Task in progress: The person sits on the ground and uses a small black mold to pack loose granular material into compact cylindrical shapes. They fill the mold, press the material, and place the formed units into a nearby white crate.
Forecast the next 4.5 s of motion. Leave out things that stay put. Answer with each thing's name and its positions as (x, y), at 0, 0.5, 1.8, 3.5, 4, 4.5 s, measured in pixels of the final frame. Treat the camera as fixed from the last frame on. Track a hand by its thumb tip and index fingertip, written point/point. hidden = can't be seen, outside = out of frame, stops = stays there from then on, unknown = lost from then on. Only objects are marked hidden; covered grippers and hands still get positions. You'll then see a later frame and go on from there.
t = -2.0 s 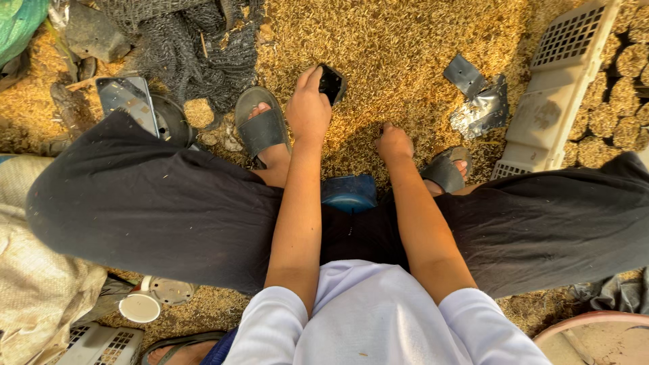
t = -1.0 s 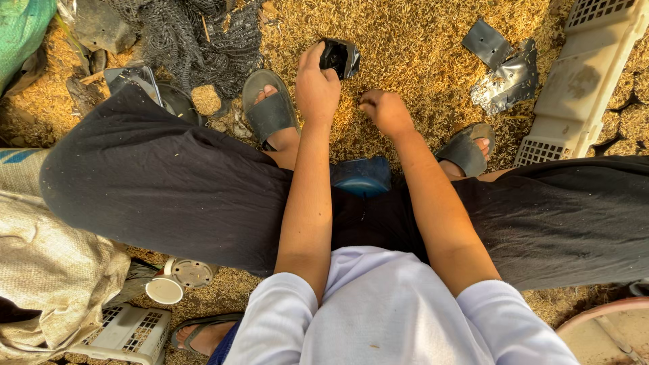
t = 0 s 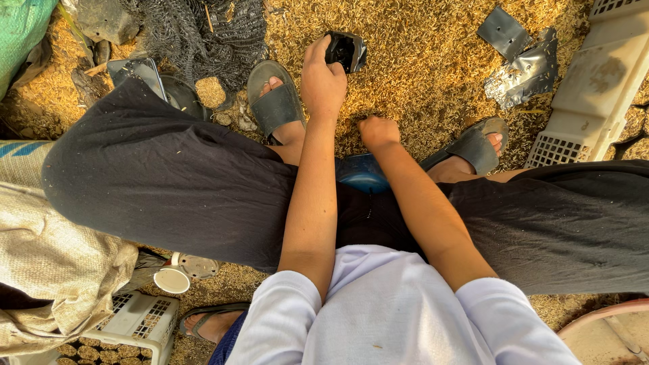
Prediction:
small black plastic planting bag (mold): (346, 52) (346, 50) (336, 53) (322, 54) (309, 42) (318, 41)
left hand: (331, 64)/(325, 34) (331, 62)/(326, 33) (321, 65)/(315, 39) (313, 65)/(300, 45) (307, 53)/(287, 31) (313, 54)/(296, 32)
right hand: (364, 130)/(363, 127) (360, 118)/(365, 121) (363, 131)/(349, 121) (377, 60)/(374, 51) (326, 156)/(322, 145) (322, 155)/(316, 146)

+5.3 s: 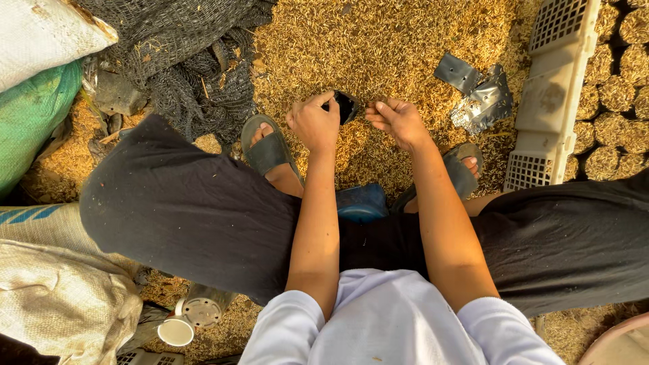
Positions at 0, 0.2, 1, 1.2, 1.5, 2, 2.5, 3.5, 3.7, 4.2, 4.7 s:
small black plastic planting bag (mold): (345, 106) (348, 106) (338, 110) (339, 109) (335, 103) (343, 103) (332, 104) (353, 98) (363, 95) (370, 97) (360, 111)
left hand: (332, 98)/(331, 95) (338, 98)/(338, 95) (323, 108)/(322, 97) (324, 110)/(322, 97) (323, 105)/(319, 94) (330, 102)/(326, 91) (319, 108)/(314, 94) (340, 110)/(337, 91) (348, 109)/(348, 89) (357, 116)/(359, 94) (349, 124)/(348, 95)
right hand: (378, 101)/(370, 103) (384, 98)/(375, 104) (409, 74)/(403, 71) (380, 84)/(384, 72) (385, 90)/(391, 80) (379, 102)/(384, 104) (386, 151)/(388, 150) (367, 124)/(363, 111) (382, 110)/(394, 88) (389, 90)/(385, 85) (356, 143)/(377, 108)

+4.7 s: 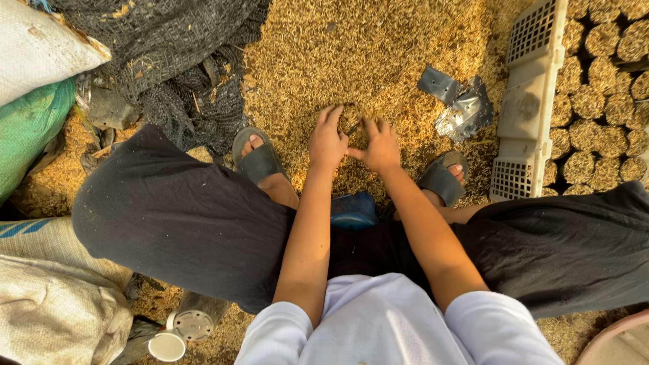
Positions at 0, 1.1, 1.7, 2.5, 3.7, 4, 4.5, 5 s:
small black plastic planting bag (mold): (350, 122) (342, 120) (347, 116) (341, 116) (340, 120) stops
left hand: (339, 135)/(337, 107) (335, 134)/(330, 107) (334, 128)/(333, 105) (334, 123)/(330, 106) (336, 113)/(323, 107) (326, 120)/(320, 123) (279, 110)/(261, 98) (300, 111)/(291, 99)
right hand: (346, 153)/(366, 119) (354, 159)/(361, 125) (345, 119)/(350, 101) (352, 118)/(349, 104) (360, 144)/(373, 125) (363, 130)/(366, 115) (357, 131)/(357, 123) (392, 97)/(390, 91)

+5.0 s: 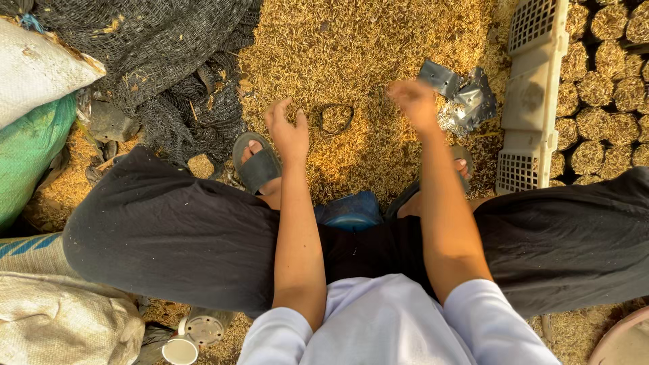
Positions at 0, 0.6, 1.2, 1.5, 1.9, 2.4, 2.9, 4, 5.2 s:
left hand: (300, 111)/(290, 100) (325, 115)/(314, 102) (321, 111)/(320, 106) (328, 108)/(323, 98) (330, 106)/(328, 101) (324, 137)/(295, 131) (351, 150)/(338, 137) (336, 112)/(337, 94) (332, 110)/(327, 116)
right hand: (392, 92)/(389, 87) (515, 75)/(509, 74) (376, 153)/(368, 133) (365, 131)/(367, 121) (352, 114)/(356, 102) (372, 125)/(379, 98) (357, 147)/(360, 125) (361, 103)/(356, 90) (353, 145)/(338, 111)

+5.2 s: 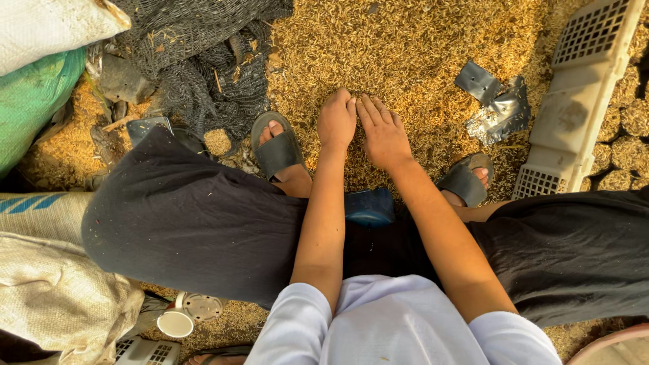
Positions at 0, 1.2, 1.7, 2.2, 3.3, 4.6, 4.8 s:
left hand: (353, 98)/(347, 103) (352, 95)/(347, 90) (347, 95)/(343, 91) (352, 100)/(345, 86) (323, 83)/(322, 79) (353, 108)/(350, 96) (355, 103)/(352, 94)
right hand: (370, 137)/(360, 100) (395, 114)/(395, 93) (397, 123)/(402, 105) (397, 128)/(401, 111) (390, 131)/(396, 114) stops

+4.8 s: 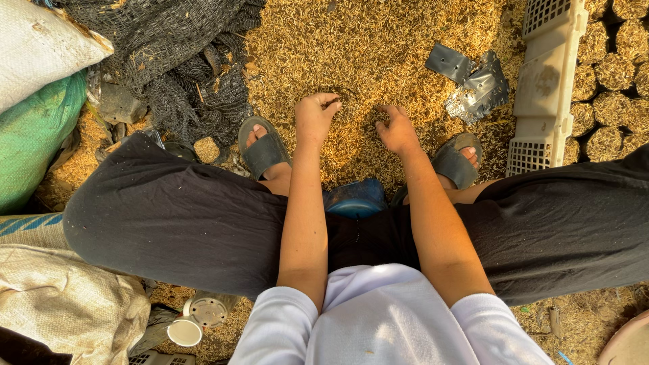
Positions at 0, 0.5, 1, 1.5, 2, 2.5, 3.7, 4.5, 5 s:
small black plastic planting bag (mold): (343, 105) (344, 107) (345, 109) (347, 106) (352, 104) (362, 104) (354, 101) stops
left hand: (340, 102)/(337, 94) (340, 98)/(340, 100) (339, 100)/(335, 82) (327, 99)/(319, 101) (349, 106)/(342, 100) (364, 102)/(352, 84) (342, 85)/(339, 82) (345, 97)/(345, 89) (346, 103)/(344, 84)
right hand: (378, 124)/(382, 108) (380, 125)/(383, 109) (354, 153)/(364, 134) (365, 109)/(366, 101) (366, 95)/(362, 87) (370, 90)/(376, 93) (366, 91)/(371, 88) (355, 96)/(366, 92) (364, 145)/(389, 120)

